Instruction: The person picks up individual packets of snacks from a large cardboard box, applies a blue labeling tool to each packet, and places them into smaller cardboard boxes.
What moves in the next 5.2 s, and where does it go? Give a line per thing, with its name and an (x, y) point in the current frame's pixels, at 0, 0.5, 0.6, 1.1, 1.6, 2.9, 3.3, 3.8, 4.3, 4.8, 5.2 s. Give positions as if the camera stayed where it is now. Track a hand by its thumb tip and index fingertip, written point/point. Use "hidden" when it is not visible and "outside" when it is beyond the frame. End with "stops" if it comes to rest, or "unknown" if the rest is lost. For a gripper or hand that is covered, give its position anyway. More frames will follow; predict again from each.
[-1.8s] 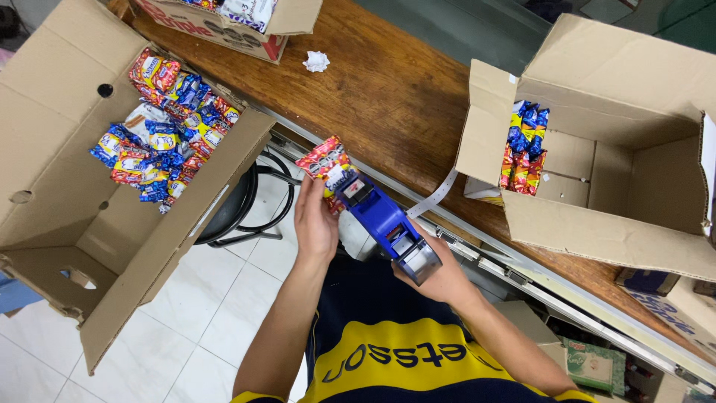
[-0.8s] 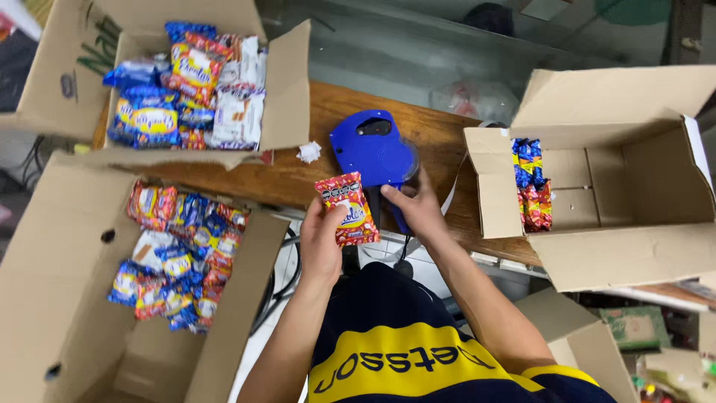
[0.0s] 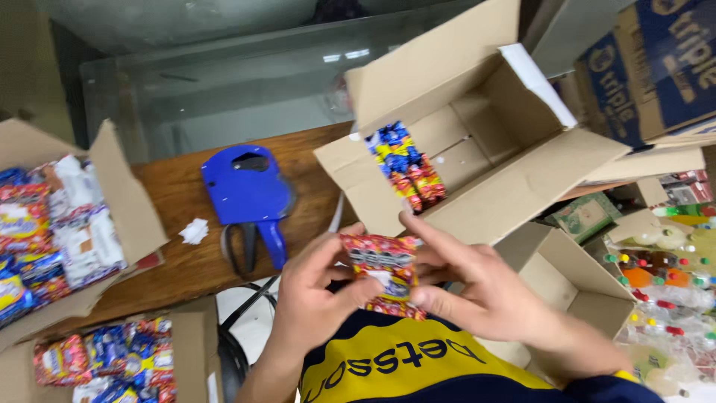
red snack packet: (384, 275) (449, 159) (444, 161) (433, 178) (437, 177) (441, 172) (435, 176) (443, 171) (435, 175) (444, 172) (445, 170)
left hand: (382, 283)/(367, 232) (508, 221)/(455, 188) (505, 208)/(448, 188) (502, 197)/(440, 191) (505, 196)/(445, 181) (510, 215)/(446, 191) (509, 214)/(445, 189) (516, 206)/(449, 185) (508, 196)/(446, 185) (510, 219)/(448, 183) (419, 325)/(378, 284)
right hand: (414, 300)/(403, 214) (458, 158)/(457, 140) (450, 164)/(444, 141) (454, 177)/(438, 172) (455, 172)/(440, 168) (444, 173)/(451, 166) (443, 171)/(443, 162) (441, 170)/(450, 163) (441, 169)/(435, 162) (446, 162)/(442, 137) (497, 290)/(457, 253)

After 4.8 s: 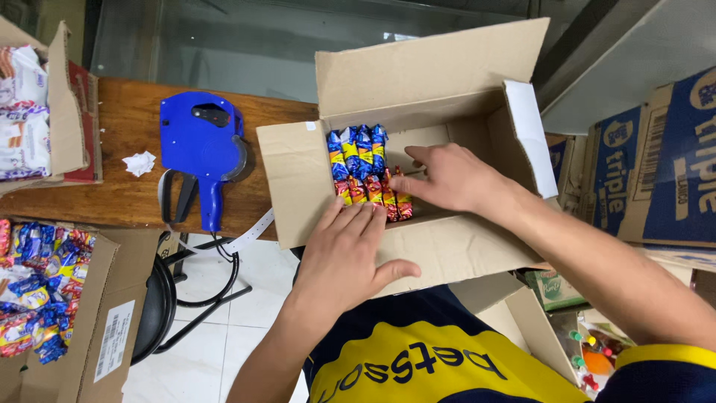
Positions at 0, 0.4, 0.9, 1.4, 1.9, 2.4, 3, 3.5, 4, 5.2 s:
blue snack packet: hidden hidden (56, 265) (56, 265) (27, 288) (19, 317) outside outside outside outside
left hand: (421, 272)/(384, 209) (257, 348)/(252, 289) outside (17, 309)/(27, 301) outside outside outside outside outside outside
right hand: (390, 187)/(408, 158) (331, 350)/(319, 292) (37, 378)/(27, 358) (45, 280)/(60, 261) (18, 312)/(33, 266) (4, 340)/(1, 298) (5, 360)/outside (10, 369)/outside (9, 379)/(5, 340) outside/(4, 342)

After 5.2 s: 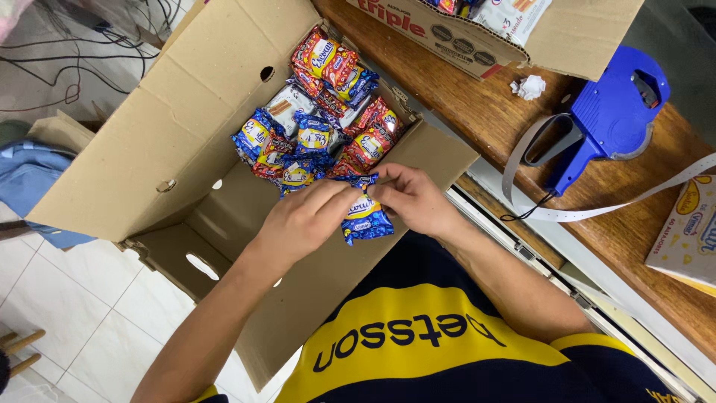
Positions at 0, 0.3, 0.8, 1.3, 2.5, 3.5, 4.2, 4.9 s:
blue labeling gun: (614, 110) (614, 110) (614, 110) (614, 110) (614, 110) (614, 110) (617, 110) (668, 195)
blue snack packet: (362, 209) (363, 209) (359, 210) (363, 214) (477, 213) (599, 246) (535, 212) (509, 189)
left hand: (349, 202)/(356, 193) (351, 201)/(355, 198) (343, 206)/(353, 199) (345, 207)/(350, 204) (491, 124)/(502, 116) (609, 136)/(597, 123) (528, 202)/(526, 208) (494, 183)/(497, 180)
right hand: (365, 190)/(363, 184) (365, 191)/(362, 184) (366, 192)/(363, 184) (366, 194)/(361, 188) (498, 212)/(498, 201) (619, 245)/(615, 229) (578, 161)/(587, 173) (571, 250)/(601, 227)

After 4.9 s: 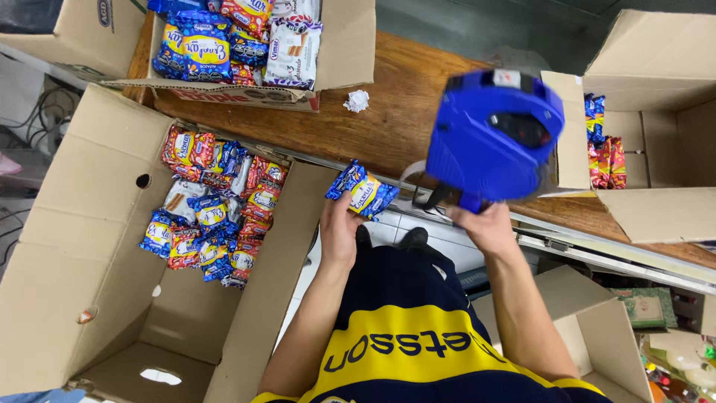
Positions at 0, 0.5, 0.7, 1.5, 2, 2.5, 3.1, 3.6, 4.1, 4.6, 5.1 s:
blue labeling gun: (492, 140) (455, 215) (436, 231) (426, 216) (444, 168) (420, 105) (426, 108) stops
blue snack packet: (362, 191) (360, 182) (369, 172) (384, 159) (367, 172) (383, 183) (599, 213) (653, 115) (612, 114) (611, 117) (616, 119)
left hand: (346, 192)/(353, 187) (348, 172)/(357, 163) (358, 163)/(366, 153) (373, 160)/(379, 148) (359, 168)/(360, 149) (388, 184)/(372, 162) (573, 238)/(562, 182) (637, 167)/(610, 149) (614, 152)/(619, 142) (610, 157)/(615, 160) (604, 162)/(606, 165)
right hand: (447, 217)/(460, 187) (448, 267)/(446, 254) (429, 270)/(423, 261) (423, 254)/(434, 231) (438, 215)/(451, 189) (421, 145)/(433, 160) (657, 198)/(583, 202) (650, 112)/(659, 117) (622, 120)/(613, 105) (614, 118)/(603, 121) (630, 122)/(608, 121)

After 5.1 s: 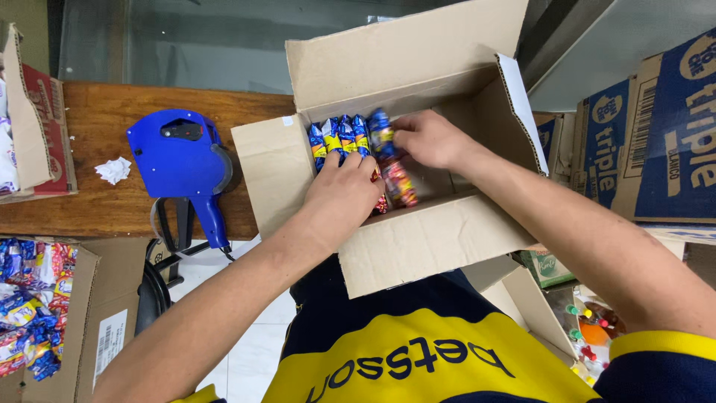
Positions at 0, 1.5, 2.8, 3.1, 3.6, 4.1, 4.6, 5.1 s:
blue snack packet: (381, 135) (371, 136) (91, 290) hidden hidden hidden hidden hidden
blue snack packet: (17, 313) (17, 313) (17, 313) (17, 313) (18, 320) outside outside outside
left hand: (368, 189)/(376, 189) (375, 192)/(389, 194) outside (7, 361)/(3, 355) (11, 338)/(9, 331) outside outside outside
right hand: (391, 138)/(383, 135) (389, 142)/(381, 136) (45, 396)/(54, 391) outside (39, 316)/(18, 301) outside outside outside

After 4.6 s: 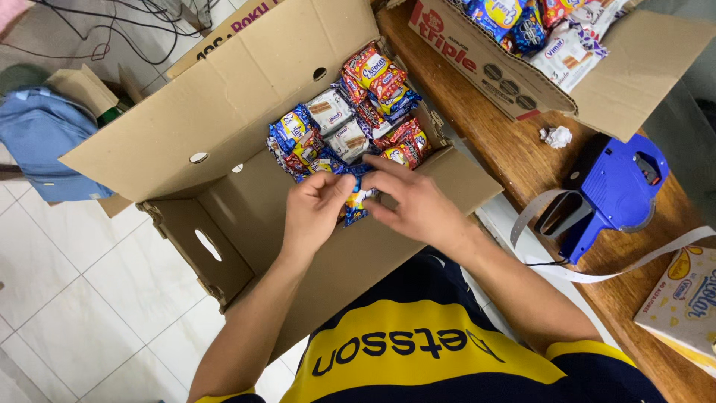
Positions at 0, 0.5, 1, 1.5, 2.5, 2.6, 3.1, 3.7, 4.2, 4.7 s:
blue snack packet: (356, 195) (370, 202) (374, 204) (377, 203) (388, 218) (389, 218) (392, 225) (396, 225) (412, 226) (484, 216)
left hand: (351, 178)/(351, 190) (352, 185)/(349, 221) (356, 184)/(354, 218) (363, 186)/(361, 222) (371, 192)/(367, 229) (372, 194)/(368, 231) (377, 197)/(376, 232) (390, 199)/(383, 229) (408, 200)/(399, 227) (493, 213)/(485, 208)
right hand: (367, 204)/(360, 190) (369, 225)/(373, 210) (371, 226)/(376, 205) (376, 228)/(384, 224) (382, 237)/(391, 217) (385, 237)/(390, 220) (406, 225)/(405, 219) (413, 216)/(413, 213) (425, 227)/(425, 219) (480, 232)/(499, 227)

